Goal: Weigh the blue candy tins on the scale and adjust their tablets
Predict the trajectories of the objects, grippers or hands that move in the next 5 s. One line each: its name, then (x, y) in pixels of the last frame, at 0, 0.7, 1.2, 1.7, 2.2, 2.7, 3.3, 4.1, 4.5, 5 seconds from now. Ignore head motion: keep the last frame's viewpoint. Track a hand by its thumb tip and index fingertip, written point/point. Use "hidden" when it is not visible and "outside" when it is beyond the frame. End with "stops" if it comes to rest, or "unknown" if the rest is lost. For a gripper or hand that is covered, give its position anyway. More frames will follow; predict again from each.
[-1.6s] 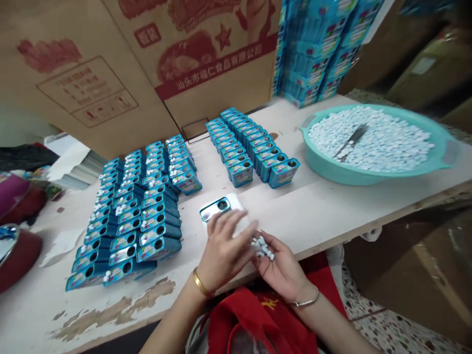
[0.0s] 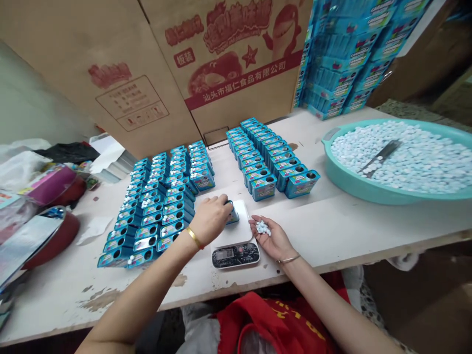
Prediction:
blue candy tin: (230, 212) (226, 215) (226, 215) (226, 215) (226, 215) (226, 215) (226, 215) (226, 215) (227, 213) (272, 193)
handful of white and blue tablets: (263, 228) (291, 254) (268, 249) (251, 247) (251, 245) (253, 240) (293, 300) (281, 303) (289, 306) (307, 305)
left hand: (230, 214)/(227, 215) (198, 225)/(198, 218) (205, 220)/(209, 214) (221, 211)/(222, 213) (243, 242)/(248, 240) (227, 211)/(231, 209) (294, 292)/(288, 289) (253, 253)/(253, 249) (229, 220)/(228, 204) (271, 199)/(269, 185)
right hand: (259, 218)/(256, 216) (286, 241)/(282, 235) (264, 239)/(257, 233) (247, 234)/(241, 231) (249, 231)/(244, 225) (251, 225)/(242, 218) (279, 274)/(280, 276) (271, 284)/(266, 289) (276, 283)/(273, 292) (295, 279)/(291, 289)

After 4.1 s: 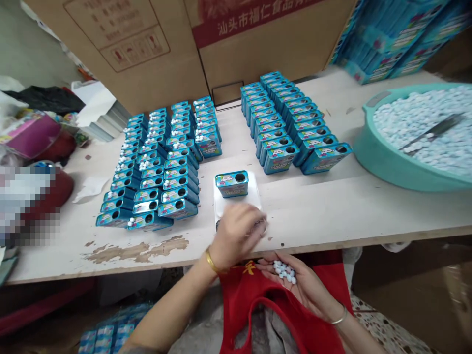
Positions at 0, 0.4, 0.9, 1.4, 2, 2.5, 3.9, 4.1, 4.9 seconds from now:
blue candy tin: (232, 184) (235, 181) (290, 163) (285, 166) stops
blue candy tin: (209, 145) (209, 145) (209, 145) (213, 139) (246, 186) (237, 184) stops
handful of white and blue tablets: (285, 271) (293, 274) (311, 275) (313, 279) (329, 283) (313, 242) (274, 235) (272, 236) (281, 236)
left hand: (266, 224)/(266, 221) (239, 188)/(238, 171) (288, 169)/(288, 154) (214, 141)/(213, 139) (248, 186)/(245, 180) (314, 271)/(316, 263) (223, 184)/(224, 182) (232, 181)/(232, 183) (237, 181)/(237, 182)
right hand: (276, 254)/(269, 258) (281, 254)/(276, 261) (302, 251)/(295, 260) (306, 259)/(299, 262) (319, 254)/(319, 276) (310, 220)/(310, 226) (270, 216)/(270, 217) (269, 217)/(268, 218) (278, 218)/(277, 219)

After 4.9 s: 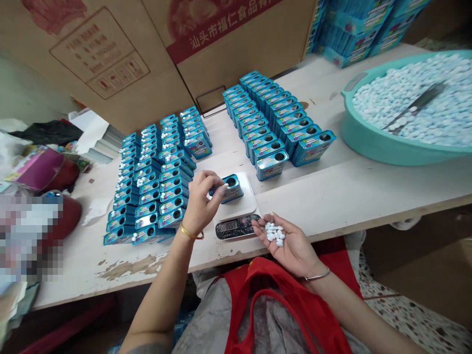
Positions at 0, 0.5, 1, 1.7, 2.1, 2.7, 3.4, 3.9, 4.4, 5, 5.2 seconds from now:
blue candy tin: (229, 188) (229, 188) (229, 188) (229, 188) (240, 183) (317, 149) (313, 160) stops
blue candy tin: (198, 146) (198, 146) (198, 146) (198, 146) (198, 146) (198, 146) (196, 138) (231, 188) (224, 192) stops
handful of white and blue tablets: (275, 233) (279, 234) (278, 235) (270, 237) (289, 234) (308, 226) (305, 232) (299, 237) (274, 245) (259, 246) (257, 247)
left hand: (225, 187)/(225, 187) (210, 180)/(208, 180) (215, 188)/(215, 188) (247, 217)/(248, 212) (241, 191)/(239, 174) (318, 162)/(315, 149) (198, 142)/(198, 144) (233, 190)/(228, 189) (278, 255)/(280, 250) (260, 253)/(263, 253) (240, 244)/(245, 233)
right hand: (271, 216)/(269, 217) (275, 217)/(273, 217) (274, 218)/(272, 218) (268, 217)/(263, 217) (283, 216)/(281, 217) (302, 209)/(300, 210) (298, 215)/(296, 214) (293, 220)/(288, 218) (269, 231)/(258, 224) (255, 237)/(248, 226) (252, 231)/(247, 226)

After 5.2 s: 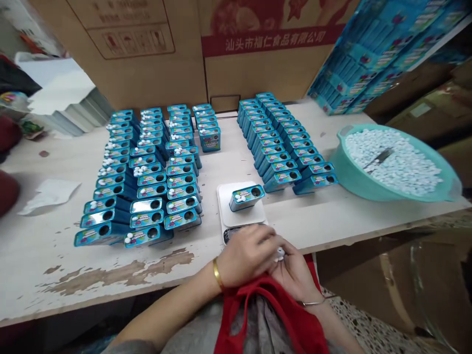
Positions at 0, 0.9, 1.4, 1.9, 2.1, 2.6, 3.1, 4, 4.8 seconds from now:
blue candy tin: (247, 198) (247, 198) (247, 198) (247, 198) (247, 198) (274, 190) (291, 187) stops
blue candy tin: (210, 140) (210, 140) (210, 140) (210, 140) (210, 140) (210, 140) (210, 140) (250, 192) (247, 194)
handful of white and blue tablets: (280, 254) (279, 237) (295, 227) (293, 229) (294, 231) (309, 231) (307, 232) (303, 230) (302, 262)
left hand: (275, 250)/(278, 239) (282, 230)/(281, 228) (301, 220)/(297, 224) (281, 192)/(280, 194) (270, 191)/(270, 190) (278, 198)/(278, 182) (281, 166)/(279, 150) (258, 194)/(249, 192) (297, 261)/(293, 257)
right hand: (271, 238)/(270, 233) (273, 220)/(273, 217) (291, 211)/(291, 202) (289, 216)/(286, 209) (292, 218)/(287, 211) (305, 220)/(304, 215) (303, 223)/(301, 216) (299, 219)/(297, 214) (291, 244)/(290, 240)

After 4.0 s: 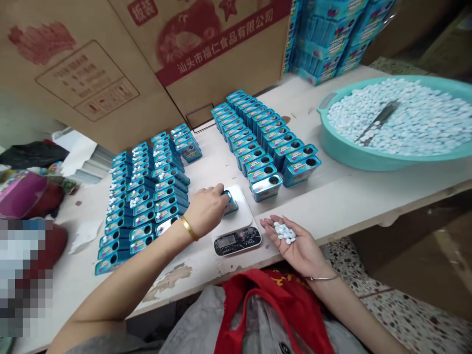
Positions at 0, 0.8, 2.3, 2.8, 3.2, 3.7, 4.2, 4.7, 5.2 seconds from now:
blue candy tin: (228, 203) (224, 206) (215, 209) (220, 205) stops
handful of white and blue tablets: (285, 232) (287, 268) (243, 219) (258, 219) (265, 231) (276, 237) (267, 236) (256, 226) (268, 240)
left hand: (228, 206)/(222, 205) (278, 268)/(276, 263) (216, 224)/(229, 222) (220, 216)/(213, 204) (226, 223)/(211, 204) (276, 250)/(279, 244) (265, 245)/(267, 241) (226, 204)/(228, 202) (252, 236)/(256, 225)
right hand: (281, 221)/(276, 217) (276, 249)/(271, 245) (237, 203)/(236, 199) (257, 208)/(252, 203) (264, 219)/(256, 214) (273, 234)/(265, 226) (262, 228)/(256, 223) (256, 216)/(251, 211) (267, 227)/(258, 220)

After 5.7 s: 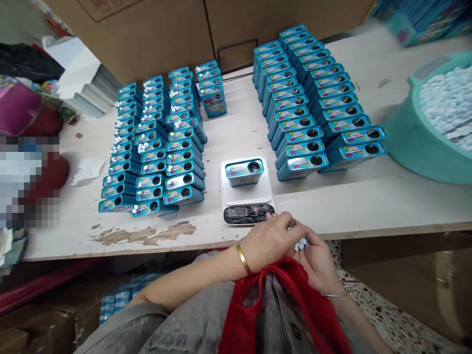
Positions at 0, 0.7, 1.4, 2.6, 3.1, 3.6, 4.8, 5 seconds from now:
blue candy tin: (245, 172) (245, 172) (245, 172) (231, 60) (234, 66) stops
blue candy tin: (214, 101) (214, 101) (214, 101) (214, 101) (214, 101) (216, 100) (246, 170) (246, 170)
handful of white and blue tablets: (301, 243) (288, 219) (291, 227) hidden hidden (306, 212) (298, 233) (291, 224)
left hand: (292, 238)/(298, 233) (254, 159)/(254, 156) (308, 258)/(301, 257) (235, 56)/(234, 49) (223, 54)/(225, 44) (219, 99)/(216, 102) (213, 184)/(210, 176) (234, 188)/(222, 160)
right hand: (292, 224)/(283, 216) (288, 209)/(282, 198) (291, 221)/(281, 209) unknown

